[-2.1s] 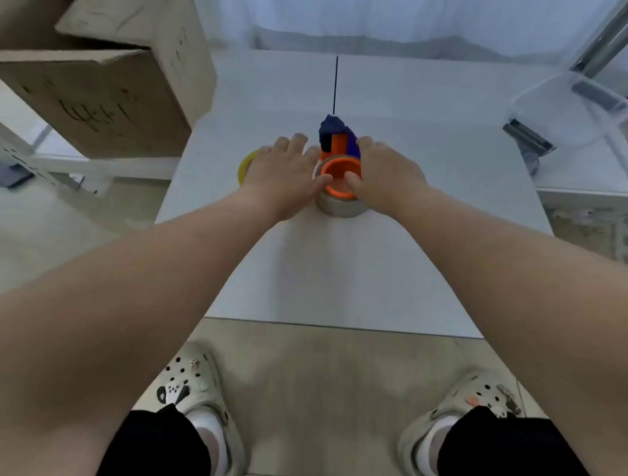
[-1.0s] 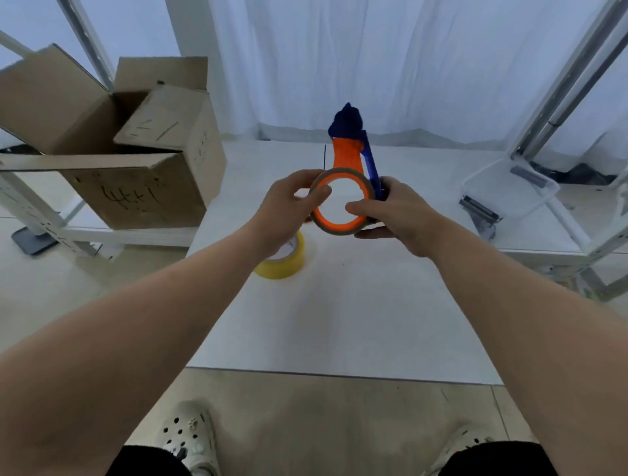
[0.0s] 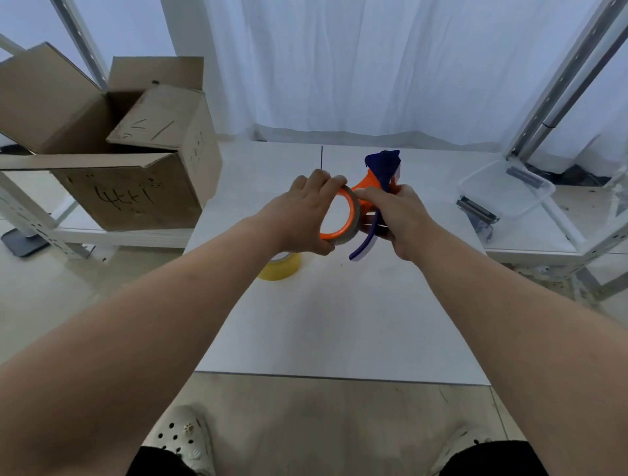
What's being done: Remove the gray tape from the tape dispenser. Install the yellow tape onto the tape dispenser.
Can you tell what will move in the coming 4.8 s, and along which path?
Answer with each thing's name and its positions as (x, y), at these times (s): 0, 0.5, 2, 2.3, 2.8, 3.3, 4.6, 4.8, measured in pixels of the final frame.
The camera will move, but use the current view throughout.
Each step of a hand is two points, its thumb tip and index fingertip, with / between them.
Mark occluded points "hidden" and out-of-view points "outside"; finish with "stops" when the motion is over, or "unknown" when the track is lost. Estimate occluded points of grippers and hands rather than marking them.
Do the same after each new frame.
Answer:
orange and blue tape dispenser: (364, 198) (358, 203) (378, 240) (354, 253) (356, 257) (360, 253) (365, 261) (373, 260)
gray tape roll: (337, 215) (328, 210) (321, 228) stops
yellow tape roll: (278, 262) (278, 262) (278, 262) (278, 262) (272, 250) (270, 238) (327, 232) (300, 253)
left hand: (331, 250)/(345, 176) (312, 243)/(329, 175) (327, 222)/(314, 194) (306, 235)/(290, 208) (309, 258)/(293, 215) (297, 238)/(284, 204) (322, 251)/(333, 237) (302, 273)/(305, 260)
right hand: (352, 194)/(365, 188) (357, 182)/(373, 178) (390, 202)/(393, 214) (370, 219)/(376, 222) (367, 255)/(377, 220) (356, 228)/(373, 191) (379, 277)/(383, 275) (393, 266)/(396, 265)

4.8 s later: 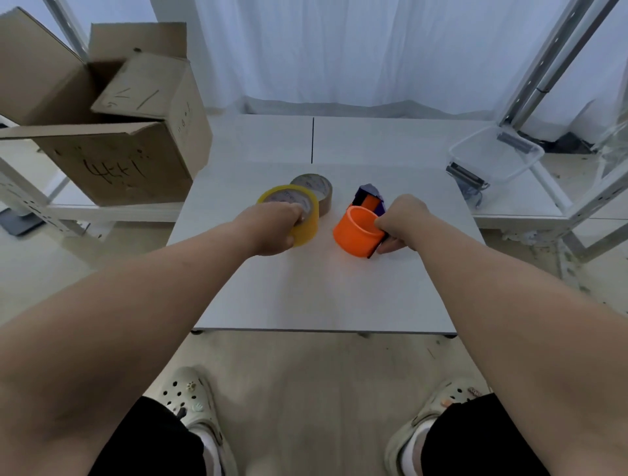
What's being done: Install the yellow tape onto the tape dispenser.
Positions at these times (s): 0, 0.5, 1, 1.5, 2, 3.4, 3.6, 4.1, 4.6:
orange and blue tape dispenser: (361, 222) (348, 185) (336, 176) (338, 187) (344, 195) (357, 189) (363, 156) (366, 148) (366, 154)
yellow tape roll: (289, 215) (296, 242) (287, 234) (287, 234) (287, 234) (279, 211) (267, 155) (306, 136) (316, 146)
left hand: (291, 235)/(294, 223) (291, 263)/(293, 251) (320, 167)/(311, 181) (299, 197)/(308, 181) (297, 189)/(310, 179) (301, 228)/(273, 180) (295, 182)/(249, 120) (321, 186)/(294, 90) (330, 194)/(303, 100)
right hand: (379, 226)/(382, 225) (373, 202)/(374, 197) (359, 188)/(360, 185) (337, 205)/(348, 182) (329, 200)/(348, 188) (346, 190)/(379, 180) (350, 152)/(388, 142) (345, 154)/(382, 139) (363, 132)/(381, 142)

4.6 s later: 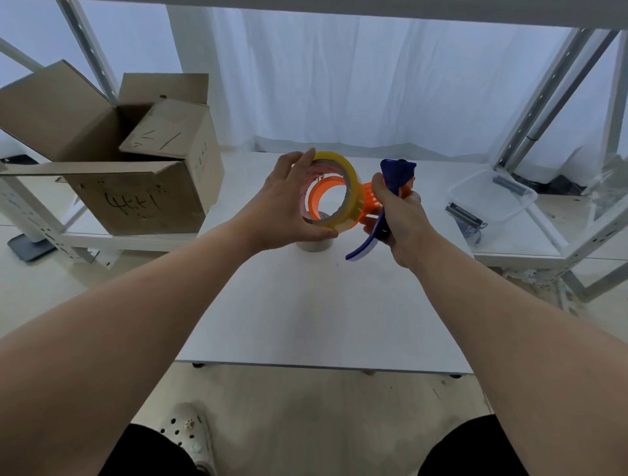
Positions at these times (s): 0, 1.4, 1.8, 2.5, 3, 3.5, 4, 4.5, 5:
orange and blue tape dispenser: (372, 197) (354, 201) (362, 187) (354, 196) (352, 196) (372, 179) (348, 181) (365, 173) (374, 176)
yellow tape roll: (330, 193) (318, 228) (327, 207) (329, 222) (333, 229) (335, 202) (324, 210) (333, 208) (344, 207)
left hand: (340, 234)/(317, 151) (324, 172)/(315, 187) (322, 168)/(327, 162) (337, 197)/(349, 175) (336, 209)/(333, 183) (312, 172)/(317, 169) (337, 167)/(329, 188) (313, 170)/(314, 182) (330, 159)/(337, 160)
right hand: (370, 179)/(386, 186) (327, 208)/(345, 182) (344, 189)/(367, 174) (340, 201)/(366, 168) (339, 210)/(359, 171) (360, 187)/(379, 153) (338, 199)/(355, 152) (355, 160)/(365, 142) (367, 164)/(386, 148)

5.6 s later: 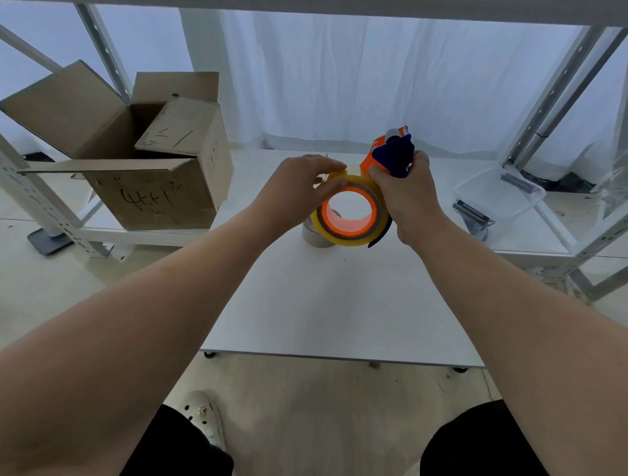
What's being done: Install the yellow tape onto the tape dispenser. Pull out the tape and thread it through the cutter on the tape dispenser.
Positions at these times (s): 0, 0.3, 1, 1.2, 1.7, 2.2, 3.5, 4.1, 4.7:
orange and blue tape dispenser: (375, 177) (371, 173) (359, 183) (359, 183) (356, 182) (358, 178) (348, 196) (335, 215) (329, 226)
yellow tape roll: (349, 208) (343, 203) (340, 195) (339, 195) (337, 196) (333, 205) (328, 188) (325, 195) (319, 203)
left hand: (349, 177)/(344, 157) (347, 189)/(331, 162) (335, 168)/(329, 160) (331, 168)/(327, 156) (328, 167)/(328, 159) (343, 179)/(334, 178) (345, 210)/(343, 147) (340, 203)/(336, 159) (343, 209)/(336, 172)
right hand: (370, 160)/(400, 144) (360, 166)/(384, 143) (334, 190)/(369, 147) (336, 192)/(369, 148) (332, 195)/(367, 147) (346, 186)/(365, 148) (331, 175)/(342, 178) (321, 184)/(332, 186) (335, 197)/(335, 206)

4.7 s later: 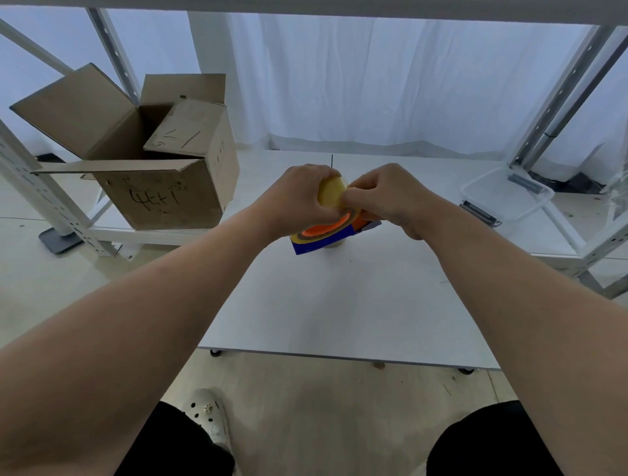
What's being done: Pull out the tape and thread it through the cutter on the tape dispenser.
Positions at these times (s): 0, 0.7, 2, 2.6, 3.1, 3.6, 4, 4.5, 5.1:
orange and blue tape dispenser: (335, 227) (329, 232) (317, 239) (319, 233) (319, 232) (327, 233) (328, 230) (328, 241) (332, 236)
yellow tape roll: (325, 203) (320, 209) (316, 217) (318, 212) (314, 212) (324, 209) (322, 207) (325, 215) (328, 210)
left hand: (349, 209)/(342, 172) (345, 215)/(337, 179) (337, 217)/(328, 189) (339, 214)/(328, 185) (335, 214)/(323, 182) (344, 211)/(333, 177) (344, 213)/(333, 172) (347, 220)/(336, 183) (351, 213)/(332, 184)
right hand: (341, 197)/(341, 207) (345, 205)/(340, 209) (343, 208)/(344, 213) (341, 202)/(341, 203) (337, 203)/(333, 205) (347, 192)/(351, 198) (349, 190)/(345, 189) (349, 204)/(339, 211) (350, 185)/(347, 191)

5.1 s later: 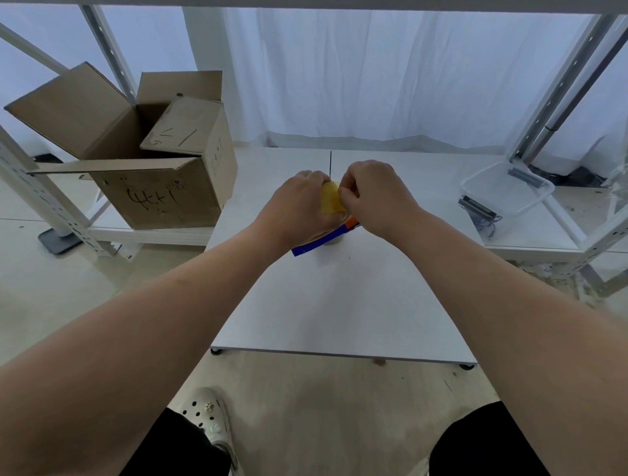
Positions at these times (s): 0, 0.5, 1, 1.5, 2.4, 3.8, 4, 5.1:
orange and blue tape dispenser: (330, 233) (341, 216) (351, 199) (355, 226) (325, 246) (318, 245) (319, 244) (321, 240)
yellow tape roll: (326, 207) (328, 197) (326, 200) (332, 237) (309, 275) (310, 280) (310, 279) (330, 276)
left hand: (349, 210)/(329, 181) (351, 206)/(326, 175) (342, 208)/(320, 177) (346, 228)/(329, 201) (332, 243)/(325, 204) (332, 241)/(317, 206) (330, 244)/(314, 214) (317, 224)/(314, 207)
right hand: (347, 181)/(344, 188) (359, 167)/(352, 178) (382, 155)/(379, 162) (375, 181)/(374, 189) (332, 213)/(333, 218) (320, 215)/(321, 219) (325, 215)/(326, 218) (335, 213)/(337, 218)

